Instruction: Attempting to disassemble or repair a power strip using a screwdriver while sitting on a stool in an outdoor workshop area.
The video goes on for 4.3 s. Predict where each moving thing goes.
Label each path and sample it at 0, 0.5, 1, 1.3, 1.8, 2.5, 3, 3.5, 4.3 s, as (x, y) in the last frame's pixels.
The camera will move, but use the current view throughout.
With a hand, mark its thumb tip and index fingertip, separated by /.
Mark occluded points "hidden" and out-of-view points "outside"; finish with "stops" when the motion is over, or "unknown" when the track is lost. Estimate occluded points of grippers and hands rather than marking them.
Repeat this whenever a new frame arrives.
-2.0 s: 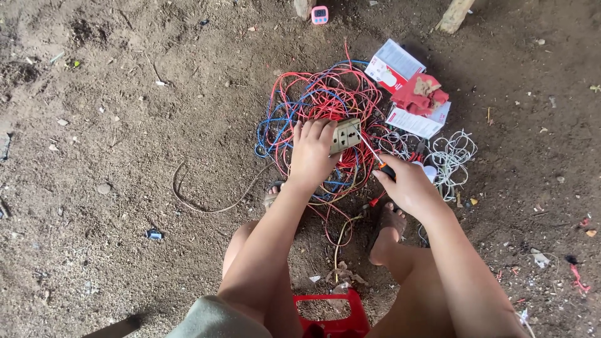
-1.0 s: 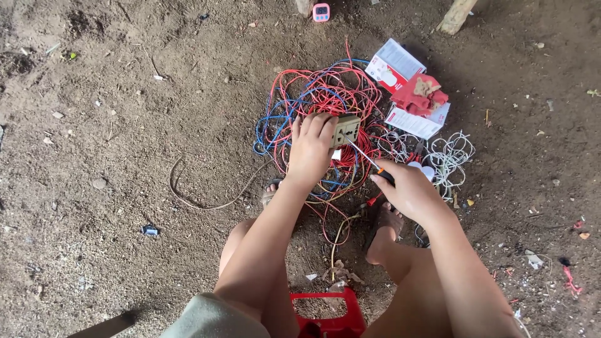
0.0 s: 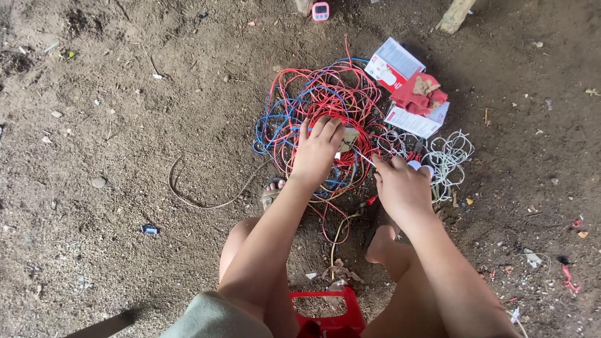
black and orange screwdriver: (379, 170) (373, 178) (375, 172) (377, 172) (372, 173) (373, 179) stops
right hand: (378, 178)/(374, 158) (367, 173)/(366, 164) (370, 180)/(376, 163) (373, 181)/(379, 162) (369, 181)/(372, 166) (372, 187)/(373, 175) (374, 186)/(376, 169) (373, 183)/(372, 166) (379, 184)/(371, 173)

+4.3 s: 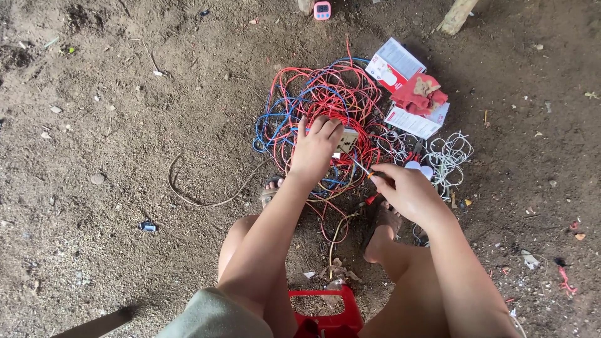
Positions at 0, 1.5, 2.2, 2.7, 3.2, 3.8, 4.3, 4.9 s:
beige power strip: (339, 139) (328, 132) (328, 129) (331, 132) (337, 135) stops
black and orange screwdriver: (373, 177) (378, 168) (379, 162) (378, 163) (377, 168) stops
left hand: (325, 147)/(341, 128) (316, 140)/(327, 122) (321, 146)/(323, 118) (323, 147)/(326, 120) (325, 150)/(334, 125) stops
right hand: (379, 183)/(371, 172) (381, 177)/(385, 162) (382, 172)/(386, 157) (382, 176)/(387, 159) (379, 182)/(383, 163) (387, 176)/(390, 154) (382, 172)/(385, 160) (385, 178)/(392, 160)

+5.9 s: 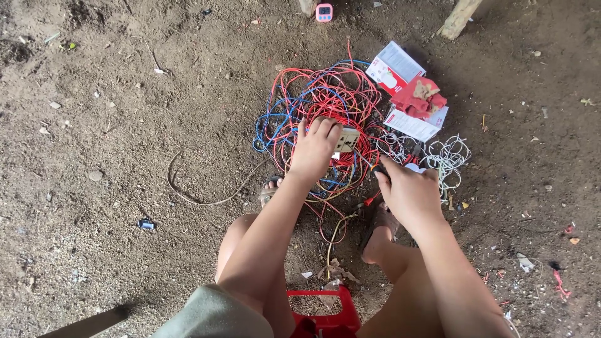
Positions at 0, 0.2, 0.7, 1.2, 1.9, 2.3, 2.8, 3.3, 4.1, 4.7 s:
beige power strip: (339, 140) (339, 139) (338, 138) (338, 139) (334, 132) (338, 111) (371, 133) (382, 155) (367, 154) (331, 128)
black and orange screwdriver: (377, 169) (376, 168) (374, 170) (375, 166) (383, 161) (419, 133) (445, 126) (421, 143) (399, 151) (388, 154)
left hand: (328, 146)/(340, 128) (328, 145)/(339, 128) (328, 152)/(338, 128) (327, 145)/(338, 128) (328, 146)/(331, 121) (340, 127)/(321, 103) (371, 148)/(353, 120) (379, 170)/(375, 139) (367, 168)/(372, 134) (328, 142)/(325, 110)
right hand: (381, 177)/(383, 159) (381, 177)/(389, 147) (375, 180)/(376, 154) (381, 180)/(381, 151) (392, 172)/(394, 154) (415, 147)/(421, 143) (407, 146)/(417, 153) (388, 178)/(407, 124) (375, 171)/(398, 166) (394, 164)/(404, 171)

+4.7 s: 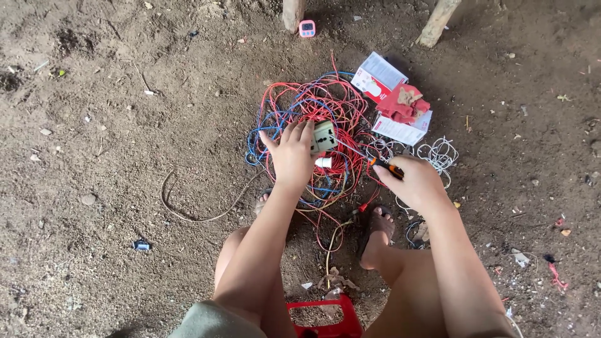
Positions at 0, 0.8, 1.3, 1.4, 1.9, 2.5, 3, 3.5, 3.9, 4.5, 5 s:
left hand: (317, 153)/(310, 123) (310, 154)/(301, 122) (310, 152)/(302, 122) (310, 153)/(302, 122) (310, 151)/(302, 122) (311, 154)/(302, 124) (312, 154)/(303, 125) (310, 151)/(307, 128) (310, 152)/(312, 129) (313, 149)/(316, 129) (314, 154)/(319, 132)
right hand: (379, 170)/(390, 176) (383, 171)/(386, 162) (382, 170)/(384, 158) (381, 170)/(384, 160) (382, 174)/(385, 163) (382, 171)/(381, 164) (380, 174)/(382, 161) (375, 174)/(378, 157) (376, 175)/(381, 162) (374, 173)/(380, 161) (379, 174)/(387, 164)

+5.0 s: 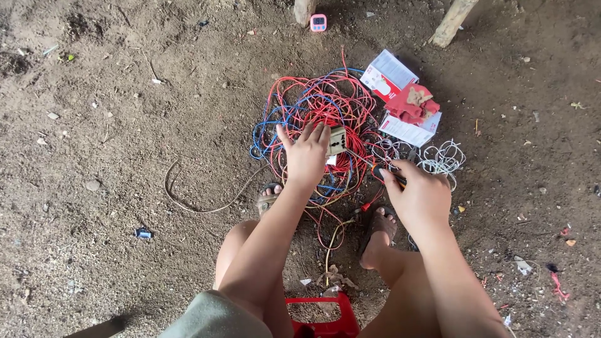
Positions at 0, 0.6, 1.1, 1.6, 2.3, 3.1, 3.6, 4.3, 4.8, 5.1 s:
black and orange screwdriver: (377, 170) (373, 166) (375, 166) (375, 164) (370, 162) (381, 156) (369, 157) (372, 156) (375, 159) (381, 158)
left hand: (320, 150)/(326, 129) (323, 159)/(322, 130) (324, 161)/(323, 130) (327, 163)/(324, 131) (326, 164)/(324, 133) (329, 164)/(325, 133) (327, 164)/(324, 135) (329, 167)/(329, 138) stops
right hand: (386, 174)/(395, 165) (378, 177)/(388, 158) (382, 169)/(396, 156) (384, 168)/(393, 160) (376, 171)/(384, 153) (394, 163)/(410, 148) (386, 172)/(376, 164) (384, 166)/(389, 156) (385, 166)/(399, 153) (397, 163)/(410, 151)

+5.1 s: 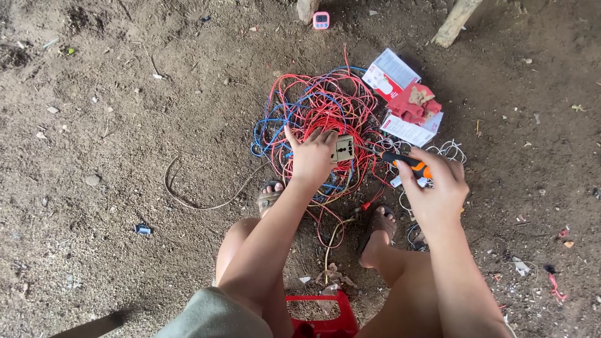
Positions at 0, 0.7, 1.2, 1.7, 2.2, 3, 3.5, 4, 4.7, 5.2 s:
beige power strip: (336, 149) (345, 148) (352, 160) (354, 158) (350, 155) (355, 153) (351, 152) (340, 143) (335, 143) (335, 143)
black and orange screwdriver: (386, 156) (414, 157) (376, 165) (389, 163) (406, 179) (393, 167) (383, 160) (373, 160) (364, 160) (360, 157)
left hand: (336, 166)/(334, 135) (347, 165)/(342, 132) (346, 176)/(355, 144) (338, 171)/(342, 141) (338, 168)/(340, 142) (342, 168)/(344, 141) (340, 165)/(341, 140) (329, 158)/(328, 131) stops
right hand: (401, 162)/(415, 150) (406, 163)/(412, 130) (366, 175)/(368, 143) (371, 178)/(380, 145) (481, 163)/(448, 155) (452, 155)/(428, 162) (424, 142)/(406, 151) (398, 158)/(400, 157) (387, 160)/(395, 176) (380, 165)/(379, 154)

